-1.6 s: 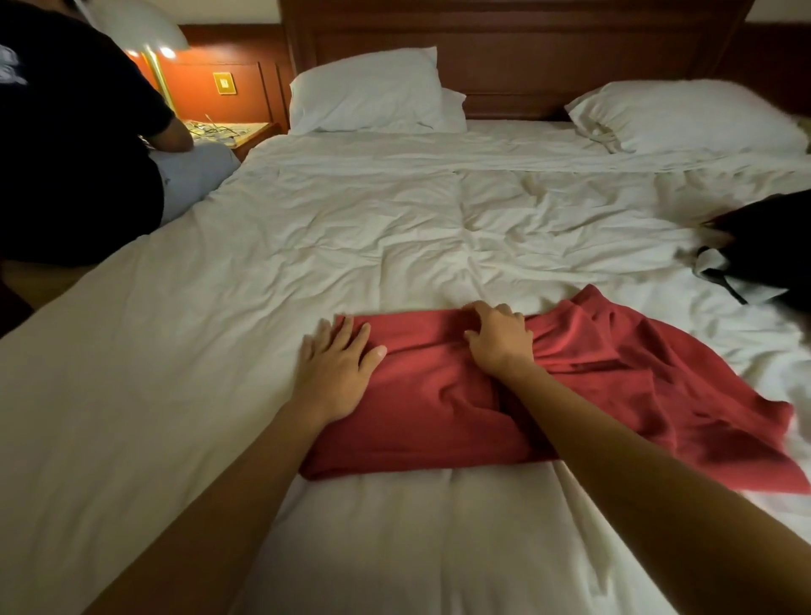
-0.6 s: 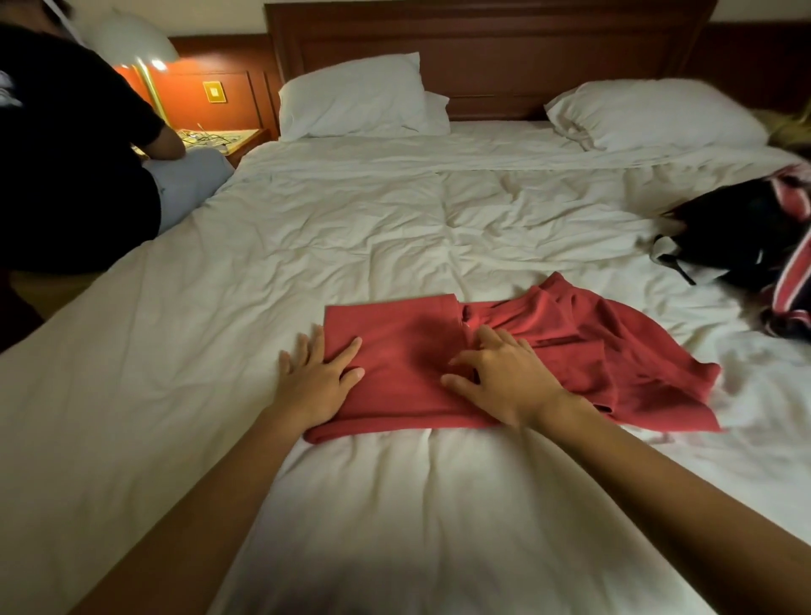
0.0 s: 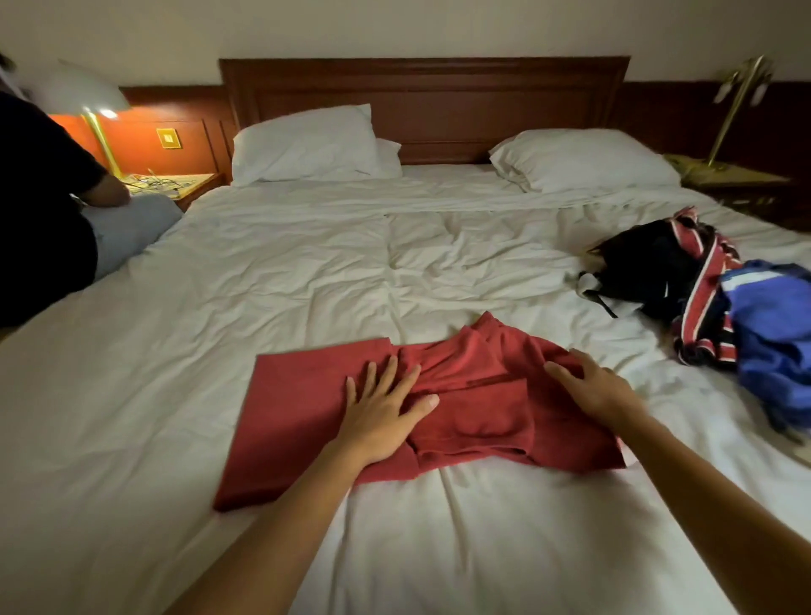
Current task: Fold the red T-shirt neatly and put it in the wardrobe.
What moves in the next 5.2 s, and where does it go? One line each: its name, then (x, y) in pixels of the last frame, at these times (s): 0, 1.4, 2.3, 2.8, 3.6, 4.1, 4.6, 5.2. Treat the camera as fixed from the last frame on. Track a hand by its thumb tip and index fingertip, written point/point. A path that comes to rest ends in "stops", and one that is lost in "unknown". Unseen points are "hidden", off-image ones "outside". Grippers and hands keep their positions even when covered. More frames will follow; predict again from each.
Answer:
red polo T-shirt: (437, 408) (331, 432) (323, 435) (333, 418) (397, 457) stops
left hand: (434, 400)/(418, 363) (303, 398)/(288, 379) (261, 389)/(237, 406) (271, 392)/(273, 376) (332, 459)/(297, 417) (307, 402)/(296, 383) (321, 387)/(316, 372) (322, 380)/(347, 348)
right hand: (545, 364)/(572, 354) (357, 403)/(362, 367) (315, 402)/(313, 395) (377, 358)/(387, 352) (461, 465)/(482, 433) (466, 391)/(471, 376) (431, 378)/(441, 376) (438, 373)/(426, 332)

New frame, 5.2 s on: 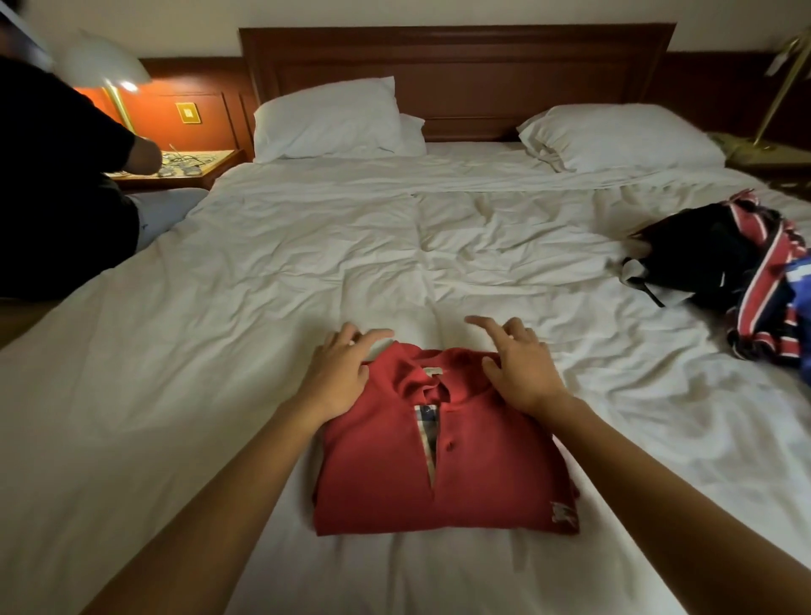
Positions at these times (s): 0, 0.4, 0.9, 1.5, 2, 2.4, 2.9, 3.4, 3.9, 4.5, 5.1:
left hand: (364, 365)/(389, 332) (385, 381)/(419, 363) (390, 362)/(381, 370) (399, 377)/(375, 379) (365, 333)/(371, 342) (394, 348)/(387, 358) (381, 342)/(387, 348) (393, 339)/(385, 345) (389, 382)/(385, 378) (366, 384)/(363, 385) (336, 363)/(339, 364)
right hand: (484, 360)/(471, 318) (484, 378)/(476, 376) (485, 376)/(510, 380) (479, 376)/(491, 382) (463, 339)/(471, 343) (458, 339)/(457, 350) (470, 332)/(457, 332) (458, 341)/(467, 349) (451, 389)/(450, 386) (496, 383)/(507, 361) (512, 359)/(515, 364)

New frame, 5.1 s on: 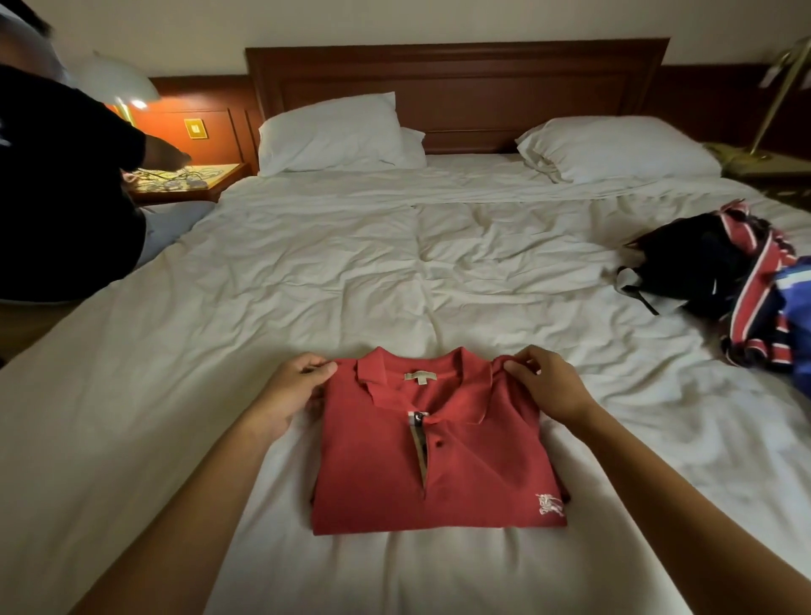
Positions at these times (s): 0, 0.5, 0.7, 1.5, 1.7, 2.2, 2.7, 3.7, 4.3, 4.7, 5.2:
red polo T-shirt: (436, 446) (436, 452) (432, 449) (435, 454) (435, 458) (433, 462) (394, 112) hidden hidden hidden hidden
left hand: (335, 371)/(338, 372) (363, 392)/(324, 398) (367, 427)/(327, 426) (360, 408)/(342, 382) (383, 372)/(372, 366) (399, 370)/(380, 378) (309, 80)/(290, 113) unknown
right hand: (506, 366)/(509, 371) (503, 399)/(527, 393) (492, 442)/(511, 401) (486, 435)/(504, 434) (465, 366)/(474, 353) (446, 367)/(476, 380) (464, 33)/(484, 97) unknown

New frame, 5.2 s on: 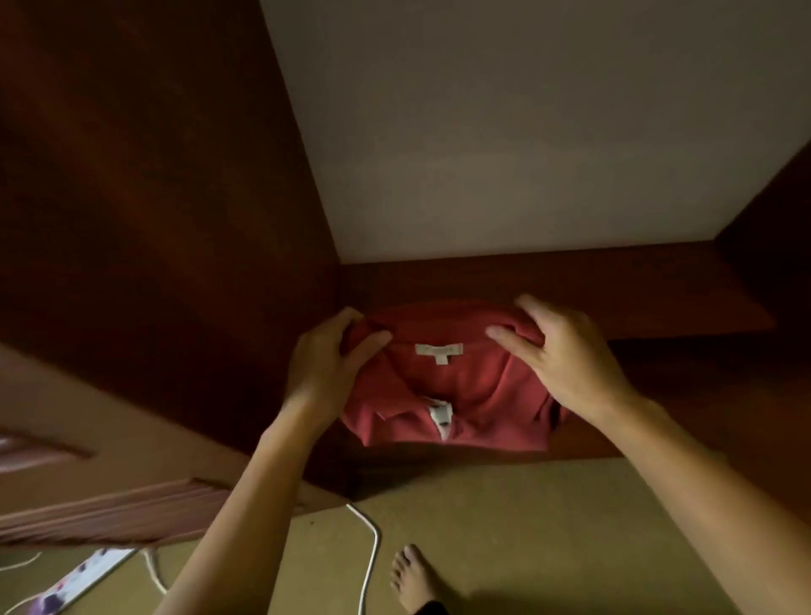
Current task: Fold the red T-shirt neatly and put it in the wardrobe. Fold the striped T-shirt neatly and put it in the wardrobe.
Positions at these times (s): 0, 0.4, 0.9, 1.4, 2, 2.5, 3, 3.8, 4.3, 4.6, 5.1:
red polo T-shirt: (444, 380) (403, 311) (398, 319) (388, 304) (387, 299) (388, 296) (388, 296) hidden hidden hidden hidden
left hand: (386, 329)/(369, 340) (370, 285)/(360, 294) (387, 303)/(376, 289) (372, 302)/(366, 286) (372, 298)/(366, 280) (382, 273)/(380, 272) outside/(267, 603) unknown
right hand: (491, 324)/(506, 326) (425, 281)/(437, 285) (408, 307)/(409, 288) (399, 297)/(399, 281) (402, 295)/(404, 282) (428, 253)/(424, 265) (416, 440)/(382, 427) unknown

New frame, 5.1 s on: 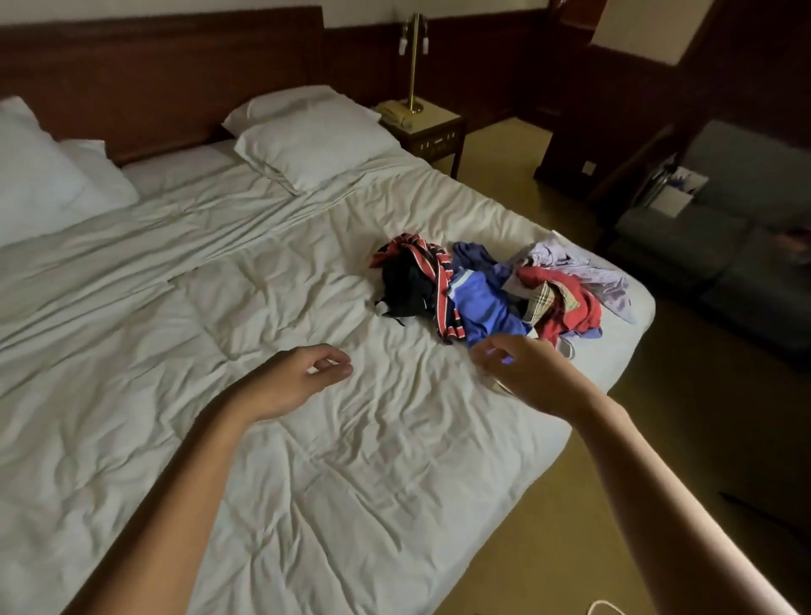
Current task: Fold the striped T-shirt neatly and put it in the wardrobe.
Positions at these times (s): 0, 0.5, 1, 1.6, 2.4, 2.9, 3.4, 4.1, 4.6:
red and navy striped T-shirt: (433, 279) (433, 279) (430, 280) (385, 244) (276, 521) (270, 511) (282, 523) (338, 534) (316, 502)
left hand: (350, 366)/(353, 364) (413, 272)/(410, 280) (416, 266)/(413, 274) (321, 162)/(327, 166) (222, 496)/(218, 494) (210, 517)/(199, 520) (263, 558)/(243, 540) (292, 525)/(273, 499) (263, 532)/(274, 536)
right hand: (476, 359)/(473, 358) (473, 269)/(473, 273) (439, 261)/(443, 259) (381, 177)/(383, 186) (325, 432)/(334, 428) (310, 431)/(316, 426) (327, 510)/(319, 486) (350, 498)/(338, 484) (353, 452)/(347, 450)

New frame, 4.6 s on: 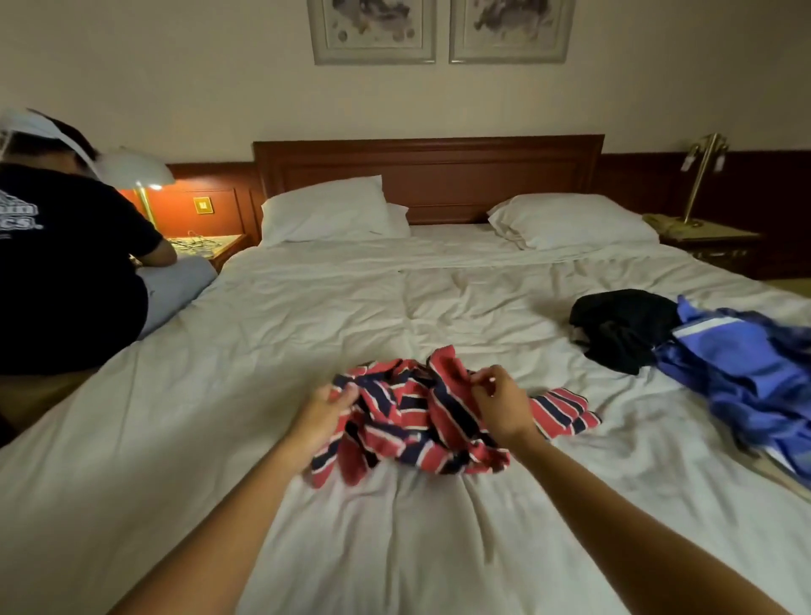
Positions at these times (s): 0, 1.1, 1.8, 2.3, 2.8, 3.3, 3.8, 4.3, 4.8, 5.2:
red and navy striped T-shirt: (416, 418) (441, 260) (452, 423) (455, 385) (464, 382) (478, 427) (427, 284) (437, 230) (407, 419) (416, 443)
left hand: (354, 392)/(360, 401) outside (476, 504)/(457, 472) (287, 306)/(302, 293) (399, 324)/(406, 312) (332, 411)/(331, 398) (359, 173)/(362, 178) (308, 221)/(326, 211) (227, 485)/(248, 494) (258, 461)/(244, 480)
right hand: (481, 389)/(475, 384) (671, 31)/(668, 22) (545, 476)/(533, 447) (581, 293)/(579, 293) (537, 311)/(577, 289) (646, 398)/(631, 390) (484, 178)/(515, 191) (514, 209)/(524, 190) (570, 512)/(570, 492) (555, 497)/(577, 527)

